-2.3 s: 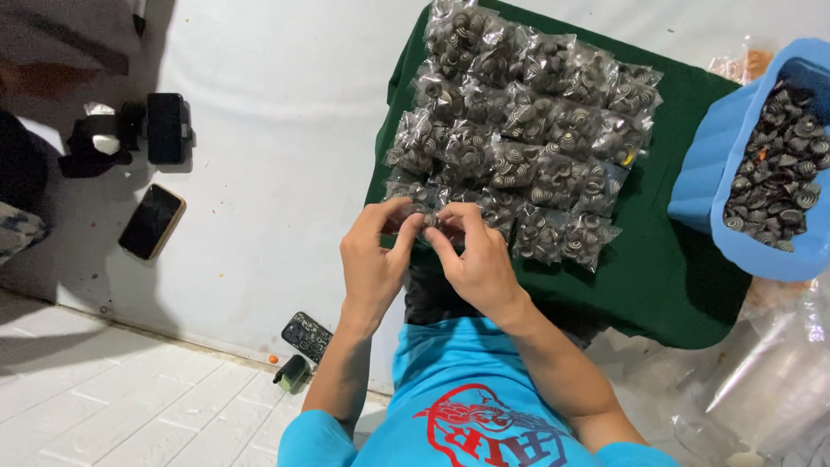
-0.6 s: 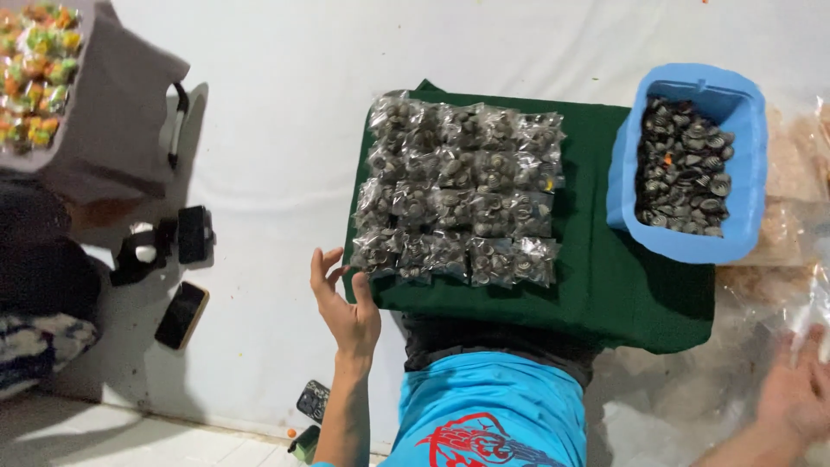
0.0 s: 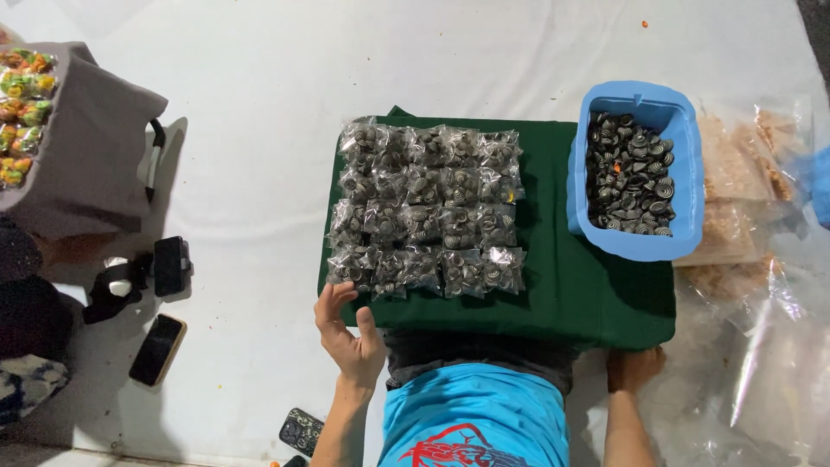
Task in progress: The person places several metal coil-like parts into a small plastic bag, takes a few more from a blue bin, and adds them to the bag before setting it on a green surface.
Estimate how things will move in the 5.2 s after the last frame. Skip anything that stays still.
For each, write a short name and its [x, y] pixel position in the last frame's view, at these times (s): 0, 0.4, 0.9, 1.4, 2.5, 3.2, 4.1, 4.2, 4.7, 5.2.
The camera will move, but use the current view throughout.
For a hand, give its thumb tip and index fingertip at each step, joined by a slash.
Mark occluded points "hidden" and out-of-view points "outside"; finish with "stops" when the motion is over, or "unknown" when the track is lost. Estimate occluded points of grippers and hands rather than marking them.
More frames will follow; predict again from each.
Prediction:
small clear plastic bag: hidden [715, 357] [732, 349] [731, 351] [804, 384] [632, 334] [561, 299] [565, 302] [562, 290] [568, 290]
left hand: [360, 312]/[328, 288] [414, 338]/[415, 321] [527, 381]/[536, 364] [614, 374]/[618, 325] [688, 391]/[681, 379] [633, 370]/[626, 334] [554, 303]/[557, 295] [557, 303]/[562, 296] [568, 305]/[566, 286] [563, 300]/[562, 290]
right hand: [624, 337]/[621, 343] [748, 362]/[728, 359] [739, 342]/[768, 336] [759, 331]/[745, 336] outside [651, 333]/[645, 328] [574, 302]/[573, 285] [578, 306]/[577, 281] [578, 295]/[581, 291] [565, 303]/[575, 288]

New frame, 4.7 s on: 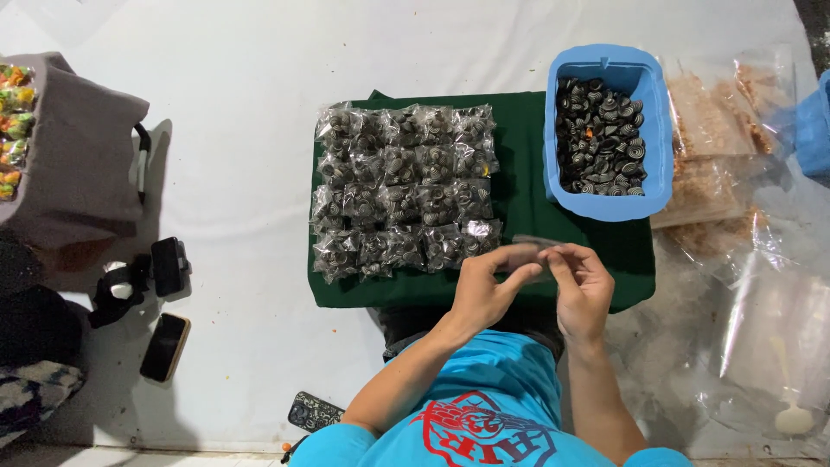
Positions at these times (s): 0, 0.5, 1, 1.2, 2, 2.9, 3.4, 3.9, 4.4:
small clear plastic bag: [532, 250] [536, 249] [539, 248] [539, 256] [534, 272] [539, 261] [541, 260] [538, 220] [542, 206]
left hand: [536, 264]/[534, 246] [533, 260]/[532, 251] [530, 265]/[534, 252] [529, 266]/[537, 250] [530, 293]/[542, 256] [517, 290]/[539, 245] [544, 279]/[566, 240] [566, 241]/[565, 213] [568, 227]/[567, 196]
right hand: [548, 254]/[551, 250] [534, 262]/[542, 247] [536, 265]/[543, 256] [537, 263]/[542, 257] [524, 286]/[524, 287] [517, 284]/[522, 284] [529, 273]/[532, 271] [592, 159]/[592, 129] [574, 157]/[569, 143]

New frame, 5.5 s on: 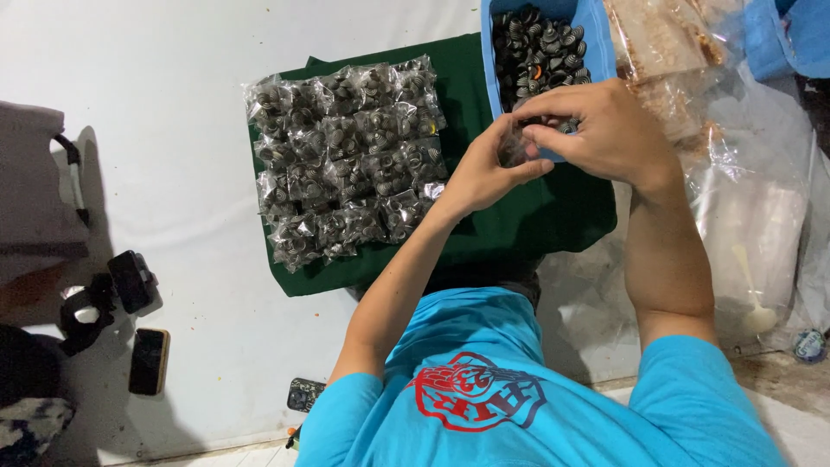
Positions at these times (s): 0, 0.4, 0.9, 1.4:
small clear plastic bag: [516, 145] [517, 150] [507, 135] [502, 134]
handful of dark metal coils: [545, 125] [517, 153] [503, 149] [498, 148]
left hand: [546, 162]/[539, 124] [550, 168]/[540, 131] [534, 158]/[530, 116] [532, 157]/[520, 116]
right hand: [527, 130]/[515, 113] [522, 134]/[509, 129] [521, 114]/[522, 96] [534, 105]/[530, 100]

